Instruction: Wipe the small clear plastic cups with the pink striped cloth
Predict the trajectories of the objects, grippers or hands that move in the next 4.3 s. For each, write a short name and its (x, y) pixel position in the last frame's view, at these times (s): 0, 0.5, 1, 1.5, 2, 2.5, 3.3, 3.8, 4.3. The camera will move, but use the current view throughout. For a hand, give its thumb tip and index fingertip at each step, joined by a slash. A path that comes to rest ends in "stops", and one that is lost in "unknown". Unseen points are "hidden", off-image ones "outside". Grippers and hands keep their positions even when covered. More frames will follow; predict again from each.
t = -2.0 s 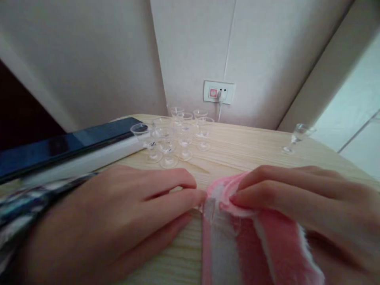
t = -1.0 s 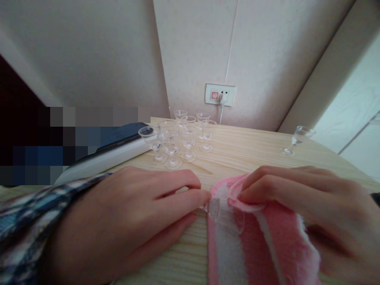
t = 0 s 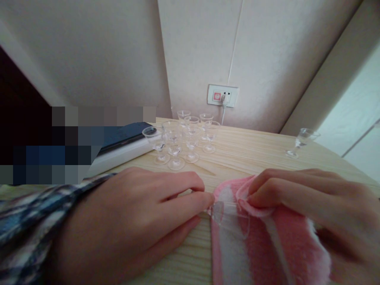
small clear stemmed cup: (223, 214) (224, 213) (224, 214) (224, 214) (224, 213) (224, 213) (219, 222) (215, 209) (213, 198)
pink and white striped cloth: (265, 237) (265, 236) (264, 235) (265, 235) (265, 236) (265, 236) (257, 240) (256, 237) (264, 238)
left hand: (200, 217)/(215, 205) (199, 212)/(213, 204) (200, 211)/(212, 206) (200, 212)/(213, 204) (200, 214)/(213, 206) (197, 211)/(211, 205) (196, 208)/(209, 209) unknown
right hand: (282, 226)/(264, 217) (277, 223)/(257, 206) (275, 224)/(258, 205) (276, 221)/(259, 207) (285, 224)/(281, 231) (289, 223)/(280, 231) (273, 239)/(245, 233) (271, 228)/(251, 219) (301, 252)/(268, 233)

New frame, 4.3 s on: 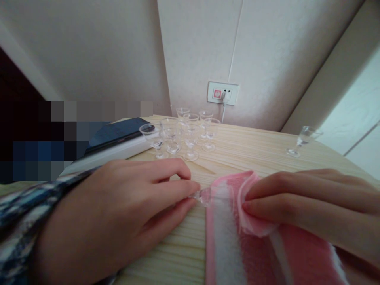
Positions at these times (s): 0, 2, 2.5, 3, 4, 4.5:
pink and white striped cloth: (264, 237) (261, 236) (259, 234) (256, 230) (258, 240) (253, 233)
left hand: (192, 200)/(201, 199) (193, 200)/(200, 202) (193, 199)/(199, 202) (199, 199)/(211, 191) (203, 203)/(211, 197) (202, 208)/(213, 198)

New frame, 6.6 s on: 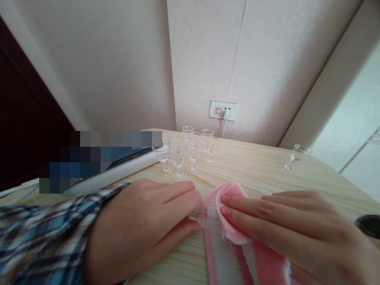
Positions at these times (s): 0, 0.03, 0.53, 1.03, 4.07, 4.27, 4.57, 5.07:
right hand: (287, 274)/(236, 222) (287, 275)/(236, 224) outside/(238, 225) (279, 277)/(237, 225) (254, 252)/(230, 255) (252, 244)/(229, 248) (257, 254)/(248, 259) (253, 270)/(250, 257)

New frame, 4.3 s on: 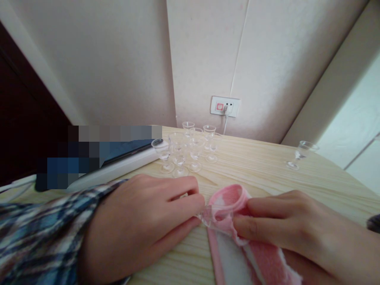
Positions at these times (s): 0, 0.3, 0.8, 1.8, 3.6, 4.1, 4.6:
right hand: (258, 244)/(233, 248) (264, 255)/(253, 261) (260, 272)/(255, 258) (265, 259)/(247, 259) unknown

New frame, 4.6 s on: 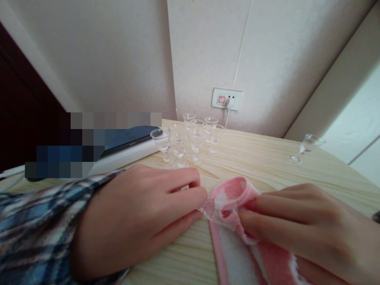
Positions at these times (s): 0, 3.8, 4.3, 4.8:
pink and white striped cloth: (253, 239) hidden (265, 243) (253, 238)

